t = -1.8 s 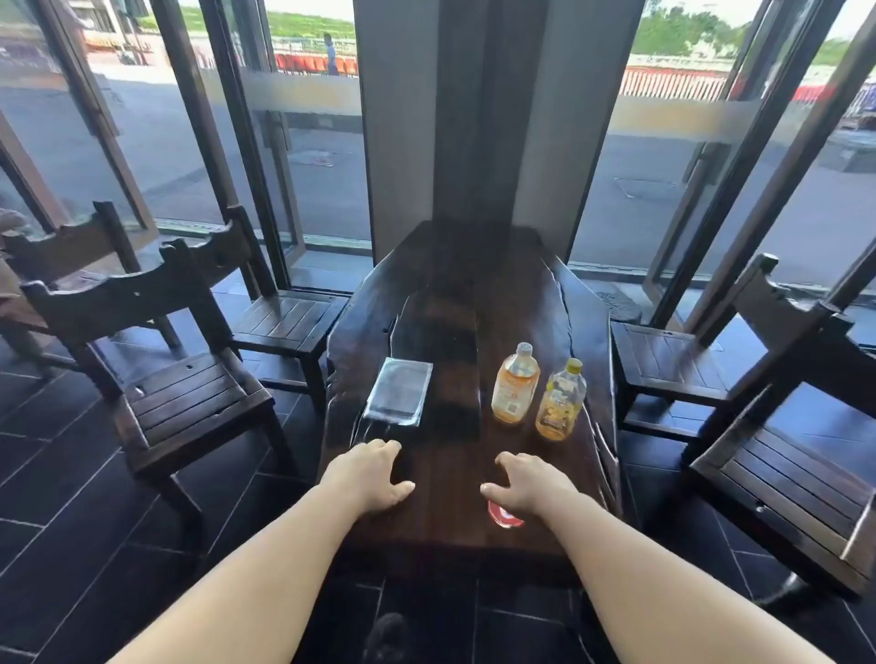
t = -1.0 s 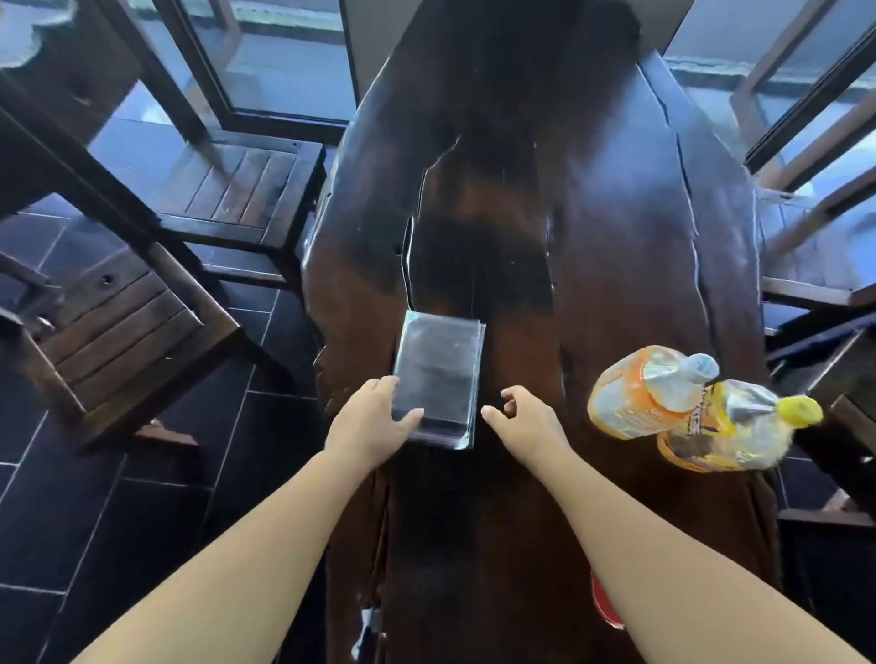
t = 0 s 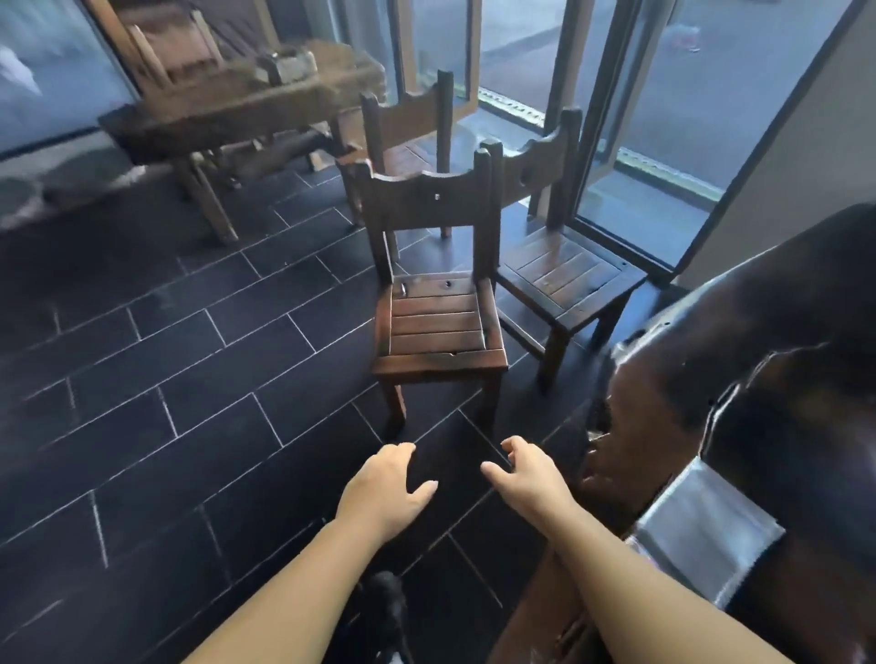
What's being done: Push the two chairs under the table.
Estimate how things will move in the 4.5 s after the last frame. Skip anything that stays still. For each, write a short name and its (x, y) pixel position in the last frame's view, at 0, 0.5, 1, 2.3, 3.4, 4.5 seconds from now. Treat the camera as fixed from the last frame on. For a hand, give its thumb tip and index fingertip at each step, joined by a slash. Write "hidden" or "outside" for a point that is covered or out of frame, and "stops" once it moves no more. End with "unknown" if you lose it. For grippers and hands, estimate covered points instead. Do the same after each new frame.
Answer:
left hand: (434, 475)/(413, 438) (284, 361)/(274, 343) (260, 259)/(253, 249) (377, 96)/(391, 93) (440, 136)/(461, 151) (426, 175)/(449, 186)
right hand: (483, 461)/(502, 444) (326, 352)/(349, 345) (295, 252)/(314, 252) (394, 111)/(410, 122) (424, 146)/(416, 174) (414, 179)/(398, 190)

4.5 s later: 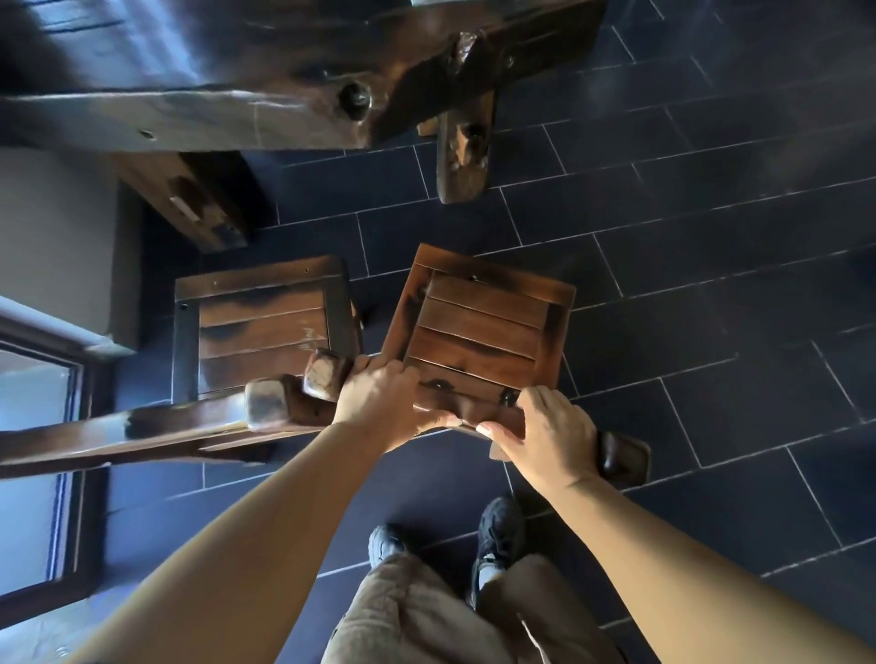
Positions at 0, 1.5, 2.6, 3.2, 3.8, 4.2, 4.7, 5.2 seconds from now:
dark wooden chair with slatted seat: (472, 363) (451, 301) (426, 180) (420, 165) (423, 187) stops
left hand: (455, 416)/(410, 388) (486, 328)/(433, 332) (434, 154)/(400, 166) (425, 137)/(390, 148) (427, 127)/(406, 114) (431, 195)/(398, 171) (318, 246)/(283, 210) (39, 324)/(32, 279)
right hand: (483, 425)/(526, 417) (505, 319)/(536, 297) (449, 140)/(473, 139) (438, 125)/(465, 124) (458, 140)/(462, 112) (480, 174)/(485, 143) (397, 228)/(406, 183) (130, 296)/(162, 262)

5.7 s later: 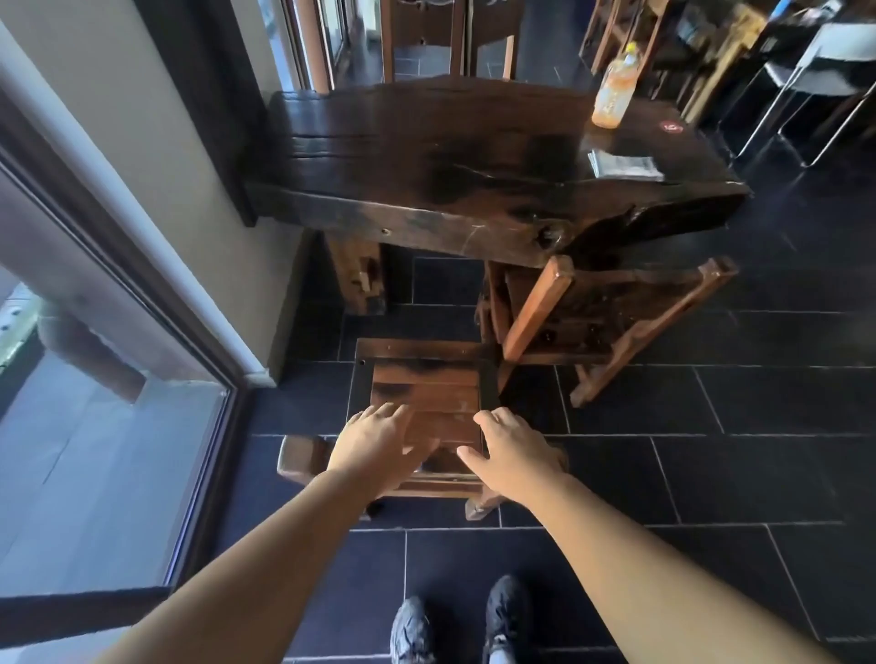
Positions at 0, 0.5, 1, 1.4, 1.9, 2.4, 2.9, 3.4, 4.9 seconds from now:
dark wooden chair with slatted seat: (427, 431) (425, 437) (423, 435) (429, 405) (434, 362) (434, 331) (432, 323) (432, 323) (411, 332)
left hand: (435, 436)/(416, 409) (411, 469)/(381, 446) (418, 463)/(385, 455) (426, 415)/(395, 408) (437, 350)/(411, 347) (436, 313)/(410, 312) (435, 299)/(411, 299) (436, 298)/(411, 300) (649, 316)/(621, 293)
right hand: (460, 443)/(477, 418) (443, 469)/(473, 454) (450, 467)/(478, 454) (453, 419)/(477, 406) (461, 350)/(481, 339) (458, 315)/(476, 305) (455, 303)/(474, 295) (455, 303)/(473, 293) (675, 306)/(668, 281)

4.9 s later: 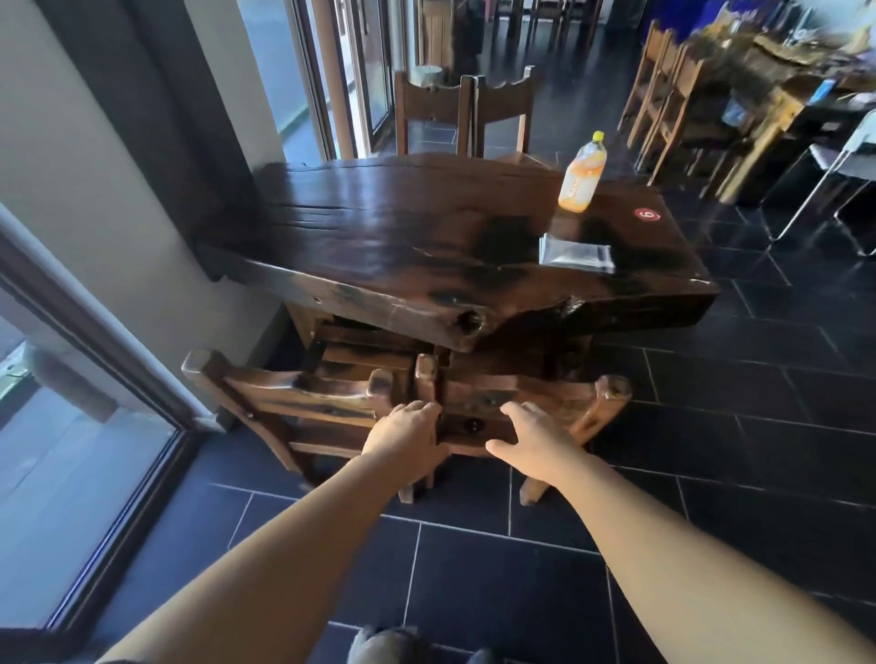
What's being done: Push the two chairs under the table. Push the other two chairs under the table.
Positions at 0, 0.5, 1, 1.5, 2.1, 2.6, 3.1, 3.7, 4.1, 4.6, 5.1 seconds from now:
left hand: (450, 448)/(436, 413) (503, 395)/(484, 359) (512, 381)/(479, 379) (508, 410)/(477, 401) (504, 421)/(477, 409) (507, 416)/(480, 404) (532, 385)/(520, 364) (706, 346)/(690, 328) (804, 298)/(784, 281) (792, 210)/(774, 200) (761, 149)/(745, 146)
right hand: (488, 438)/(502, 404) (516, 397)/(533, 366) (524, 386)/(557, 392) (527, 410)/(565, 416) (524, 422)/(560, 423) (525, 415)/(558, 418) (574, 393)/(590, 380) (743, 353)/(748, 341) (851, 302)/(851, 297) (828, 206)/(824, 201) (788, 143)/(783, 142)

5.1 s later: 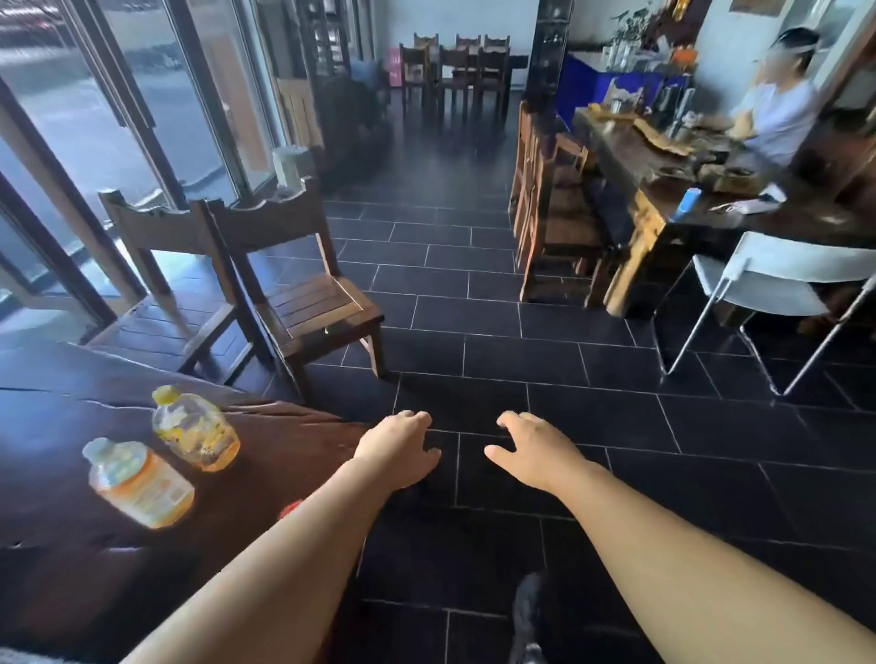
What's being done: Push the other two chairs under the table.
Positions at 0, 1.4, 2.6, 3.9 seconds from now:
left hand: (439, 451)/(427, 426) (389, 168)/(378, 166) (255, 136)/(240, 141) (281, 198)/(291, 199)
right hand: (489, 442)/(500, 419) (410, 153)/(410, 152) (265, 129)/(254, 129) (268, 197)/(258, 213)

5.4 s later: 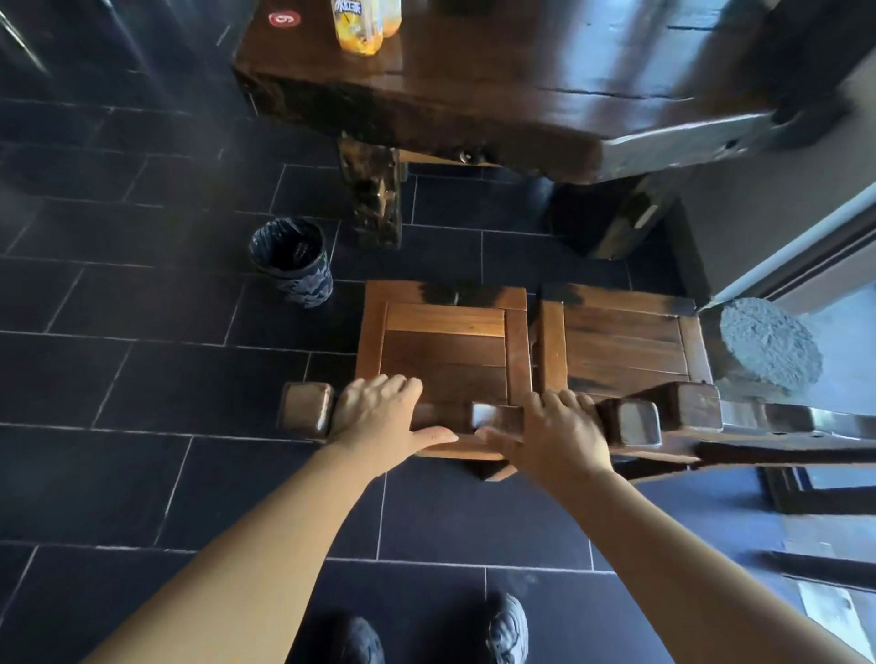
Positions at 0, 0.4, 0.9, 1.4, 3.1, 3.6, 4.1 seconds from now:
dark wooden chair with slatted seat: (449, 383) (453, 369) (454, 289) (452, 226) (456, 239) stops
left hand: (456, 428)/(410, 398) (460, 402)/(415, 373) (461, 285)/(420, 269) (461, 204)/(426, 194) (633, 327)/(595, 257) outside/(862, 334) outside/(845, 406)
right hand: (481, 431)/(532, 414) (479, 406)/(525, 403) (477, 278)/(506, 261) (476, 196)/(504, 210) (714, 353)/(706, 289) outside outside

